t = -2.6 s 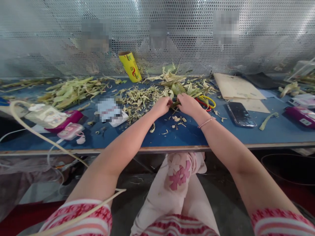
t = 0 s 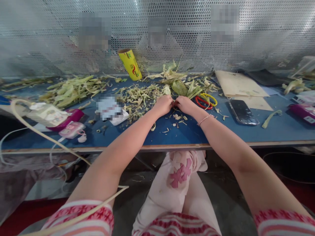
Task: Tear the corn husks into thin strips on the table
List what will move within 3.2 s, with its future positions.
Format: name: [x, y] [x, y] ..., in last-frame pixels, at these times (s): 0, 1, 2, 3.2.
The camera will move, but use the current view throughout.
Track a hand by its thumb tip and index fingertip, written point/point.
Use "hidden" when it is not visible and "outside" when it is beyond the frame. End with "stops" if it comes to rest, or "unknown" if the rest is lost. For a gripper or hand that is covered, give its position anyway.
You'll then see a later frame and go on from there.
green corn husk piece: [174, 104] [175, 103] [174, 96] [177, 88]
left hand: [171, 105]/[172, 106] [165, 97]/[166, 99] [171, 102]/[172, 102] [170, 97]/[173, 96]
right hand: [177, 103]/[175, 105] [179, 102]/[174, 101] [176, 93]/[174, 96] [180, 88]/[182, 92]

